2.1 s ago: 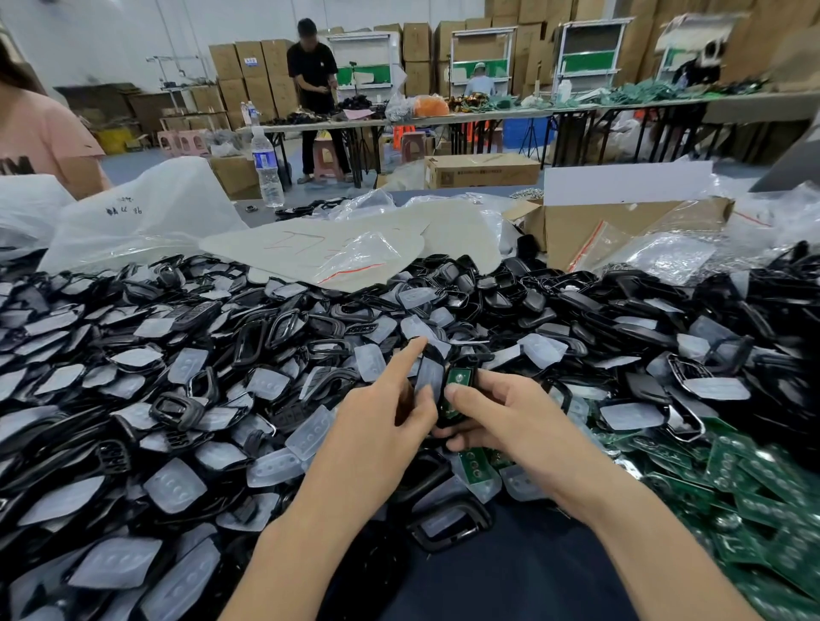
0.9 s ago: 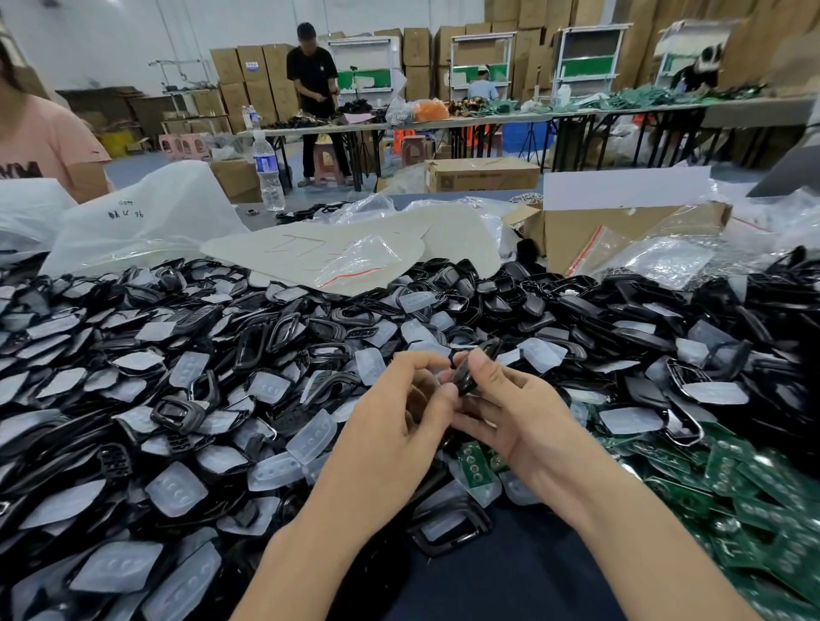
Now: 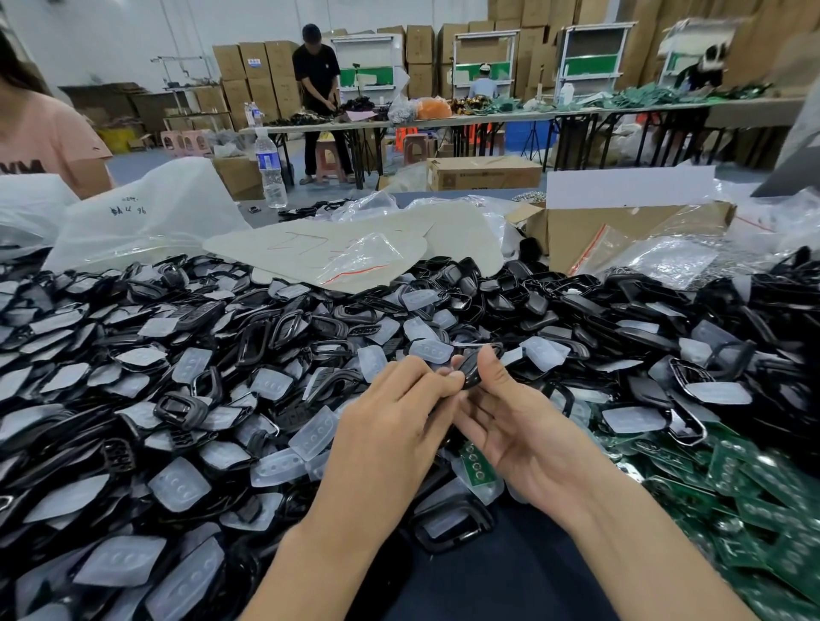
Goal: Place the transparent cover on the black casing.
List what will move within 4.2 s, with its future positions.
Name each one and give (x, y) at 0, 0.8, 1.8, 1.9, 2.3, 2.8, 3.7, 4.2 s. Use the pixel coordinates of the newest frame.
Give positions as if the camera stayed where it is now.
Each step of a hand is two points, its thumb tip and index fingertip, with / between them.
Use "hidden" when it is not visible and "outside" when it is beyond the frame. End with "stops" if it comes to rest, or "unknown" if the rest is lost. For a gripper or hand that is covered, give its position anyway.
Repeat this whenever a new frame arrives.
black key fob casing with green circuit board: (470, 370) (481, 356) (471, 364) (470, 364) (466, 367) (454, 364) stops
black cover with translucent button pad: (468, 368) (479, 353) (470, 360) (468, 360) (465, 363) (454, 360) stops
left hand: (461, 390)/(457, 383) (455, 368)/(468, 393) (457, 378)/(457, 367) (452, 378)/(450, 371) (439, 378)/(446, 371) (435, 370)/(443, 361) (441, 382)/(452, 369) (454, 374)/(462, 357)
right hand: (479, 350)/(451, 367) (478, 357)/(447, 339) (475, 361)/(474, 345) (473, 365)/(470, 348) (466, 371)/(466, 359) (494, 342)/(447, 329) (471, 359)/(437, 338) (475, 355)/(437, 337)

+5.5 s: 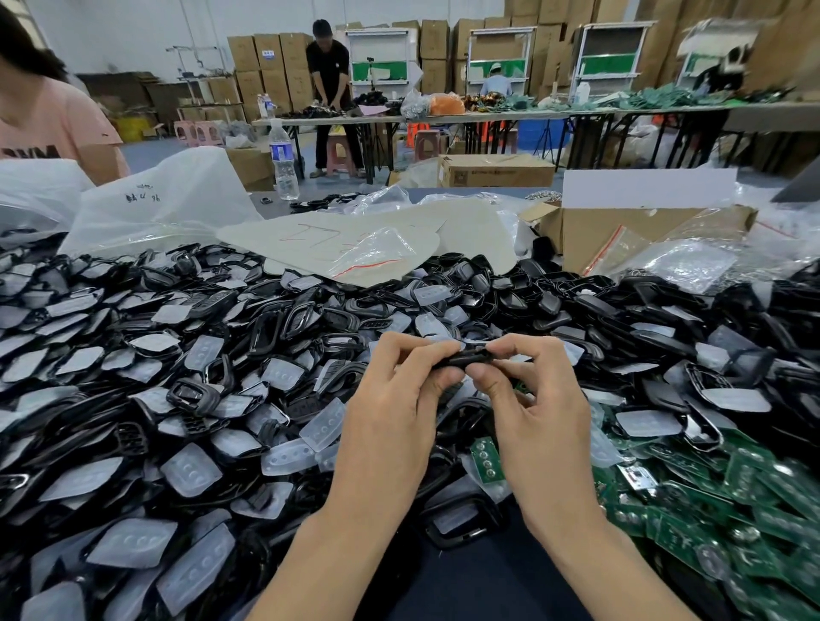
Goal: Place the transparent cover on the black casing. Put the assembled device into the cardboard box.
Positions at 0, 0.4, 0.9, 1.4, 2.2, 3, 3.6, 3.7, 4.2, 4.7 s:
black key fob casing with green circuit board: (466, 359) (461, 367) (457, 377) (457, 379) (456, 386) (441, 372) (447, 373) (447, 372) (451, 373) (454, 380)
black cover with translucent button pad: (466, 355) (461, 365) (457, 375) (457, 376) (457, 384) (441, 367) (447, 368) (447, 368) (452, 369) (454, 377)
left hand: (450, 364)/(456, 338) (444, 364)/(449, 346) (430, 379)/(446, 369) (461, 385)/(454, 364) (445, 393)/(454, 382) (428, 386)/(432, 373) (437, 380)/(440, 370) (437, 381)/(439, 359) (454, 385)/(455, 353) (452, 390)/(460, 370)
right hand: (470, 362)/(488, 350) (472, 369)/(477, 367) (474, 383)/(471, 378) (482, 381)/(477, 376) (473, 385)/(474, 385) (454, 389)/(449, 376) (464, 385)/(461, 368) (462, 383)/(460, 367) (464, 375)/(461, 374) (467, 382)/(461, 386)

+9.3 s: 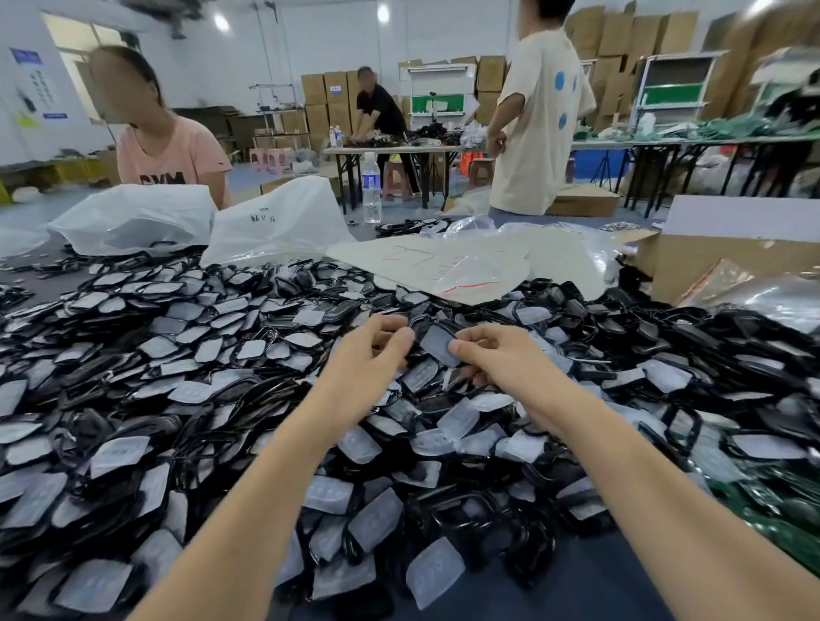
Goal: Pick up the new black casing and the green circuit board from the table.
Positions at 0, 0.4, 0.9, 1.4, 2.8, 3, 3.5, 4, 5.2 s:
black casing with translucent pad: (438, 343) (530, 369) (568, 389) (560, 389) (549, 393) stops
left hand: (408, 327)/(412, 318) (515, 362)/(520, 351) (552, 387)/(560, 382) (554, 390)/(555, 383) (553, 382)/(562, 384) (543, 379)/(564, 381) (540, 374)/(563, 373) (528, 378)/(569, 374) (535, 384)/(557, 385)
right hand: (449, 344)/(451, 345) (541, 360)/(537, 351) (563, 387)/(560, 368) (570, 384)/(557, 371) (559, 386)/(542, 378) (565, 381)/(548, 371) (566, 383)/(552, 373) (566, 386)/(551, 374) (566, 386)/(547, 379)

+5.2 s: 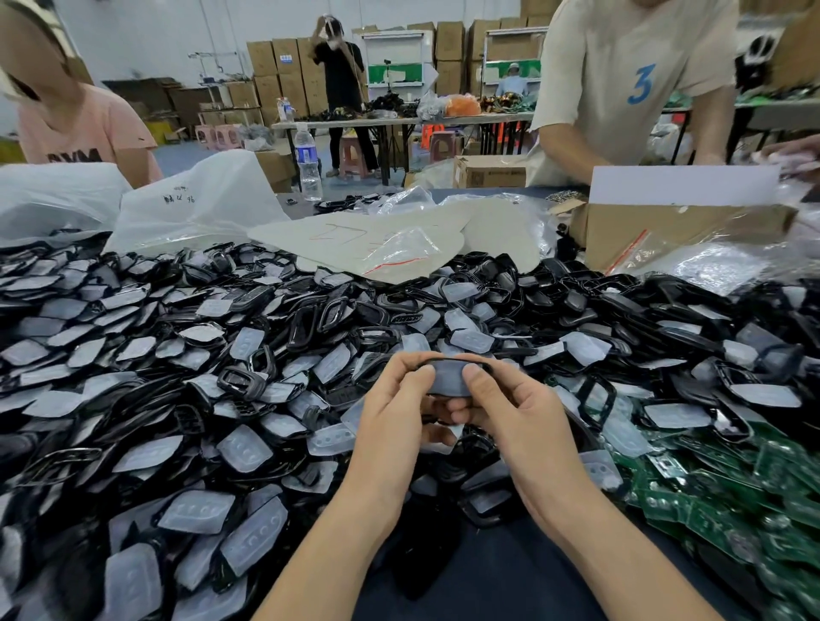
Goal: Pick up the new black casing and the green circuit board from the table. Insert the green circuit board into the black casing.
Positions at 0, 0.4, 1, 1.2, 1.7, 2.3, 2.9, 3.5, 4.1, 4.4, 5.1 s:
black casing with translucent pad: (450, 378) (453, 374) (458, 374) (459, 372) (461, 378) (389, 334) (188, 244) hidden hidden hidden hidden
black casing with translucent pad: hidden hidden hidden hidden hidden hidden hidden hidden (188, 272) (301, 316) (528, 519)
left hand: (434, 369)/(456, 368) (439, 369)/(456, 361) (441, 368)/(459, 361) (445, 370)/(458, 359) (427, 382)/(433, 376) (356, 327)/(347, 298) (61, 315)/(63, 321) (118, 305)/(93, 294) (179, 285)/(176, 267) (279, 314)/(275, 302) (515, 513)/(508, 504)
right hand: (469, 369)/(448, 362) (462, 369)/(446, 362) (470, 364)/(451, 363) (477, 365)/(461, 356) (494, 387)/(500, 383) (396, 343)/(412, 330) (173, 250)/(195, 248) (200, 247)/(208, 247) (193, 255)/(206, 253) (305, 298)/(294, 306) (562, 414)/(548, 407)

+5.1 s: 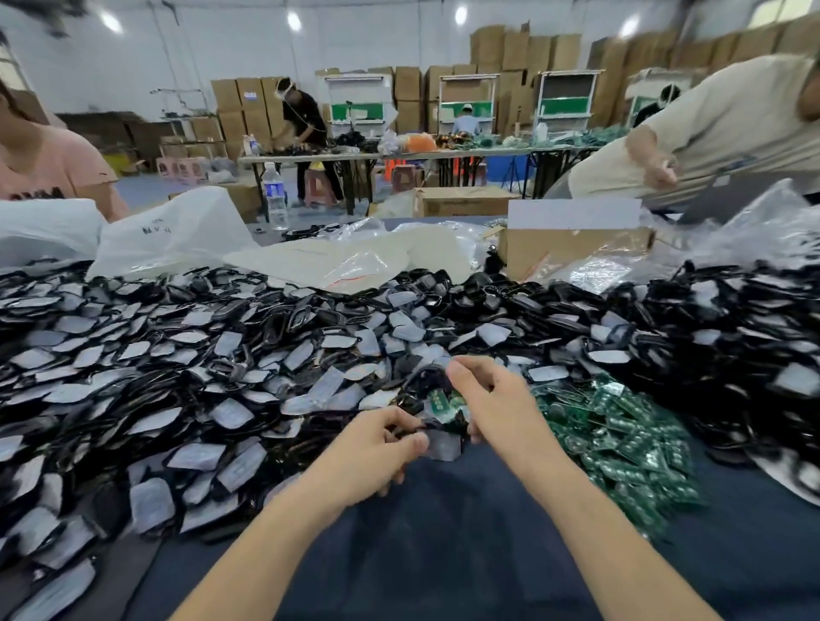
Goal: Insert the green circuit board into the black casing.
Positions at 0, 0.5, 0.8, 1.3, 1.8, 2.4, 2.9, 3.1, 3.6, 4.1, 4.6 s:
black casing with translucent pad: (439, 444) (439, 470) stops
plain black casing shell: hidden hidden hidden hidden hidden hidden (525, 275) (532, 270) (560, 311) (522, 309) (482, 303)
left hand: (425, 433)/(422, 430) (449, 409)/(441, 411) (473, 339)/(470, 340) (518, 339)/(516, 321) (528, 300)/(537, 298) (523, 293)/(518, 286) (506, 278)/(514, 277) (518, 275)/(517, 277) (570, 453)/(572, 432) (574, 447)/(578, 427) (432, 330)/(437, 312)
right hand: (450, 362)/(445, 361) (536, 318)/(527, 305) (542, 311)/(534, 302) (553, 322)/(542, 313) (590, 312)/(581, 293) (579, 287)/(570, 278) (526, 272)/(519, 265) (530, 276)/(525, 274) (561, 311)/(550, 298) (530, 298)/(511, 296) (490, 299)/(476, 289)

